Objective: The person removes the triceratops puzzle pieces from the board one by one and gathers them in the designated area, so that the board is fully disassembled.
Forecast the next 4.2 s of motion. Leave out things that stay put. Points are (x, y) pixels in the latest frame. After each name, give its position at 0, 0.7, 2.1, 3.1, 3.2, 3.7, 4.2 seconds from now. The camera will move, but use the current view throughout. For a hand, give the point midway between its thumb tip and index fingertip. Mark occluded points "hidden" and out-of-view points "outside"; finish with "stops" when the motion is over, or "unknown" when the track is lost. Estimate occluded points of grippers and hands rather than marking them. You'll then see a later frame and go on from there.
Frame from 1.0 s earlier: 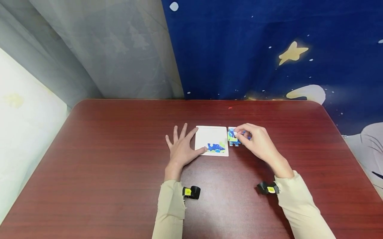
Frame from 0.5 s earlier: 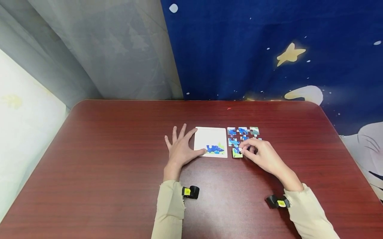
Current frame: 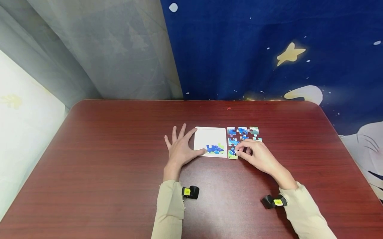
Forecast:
right hand: (234, 152) (233, 152) (207, 150) stops

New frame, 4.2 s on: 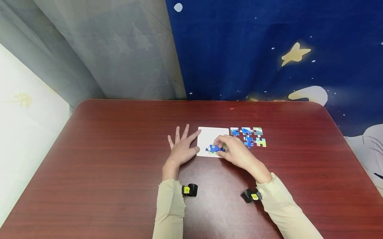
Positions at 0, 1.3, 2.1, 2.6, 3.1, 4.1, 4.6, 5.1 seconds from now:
mostly blue edge puzzle piece: (213, 149) (220, 139) (245, 146) (252, 152) (251, 155) stops
right hand: (212, 150) (222, 141) (247, 148) (256, 155) (256, 159) (254, 158) (250, 159) (249, 159)

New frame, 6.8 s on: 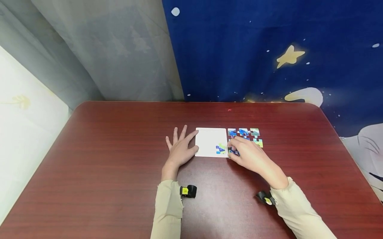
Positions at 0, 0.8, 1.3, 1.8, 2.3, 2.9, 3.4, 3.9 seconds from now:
blue, green and white corner puzzle piece: (221, 149) (220, 149) (218, 150) (216, 150) (236, 141) (262, 150) (262, 152) hidden
right hand: (226, 152) (218, 151) (218, 151) (216, 152) (235, 144) (263, 151) (263, 153) unknown

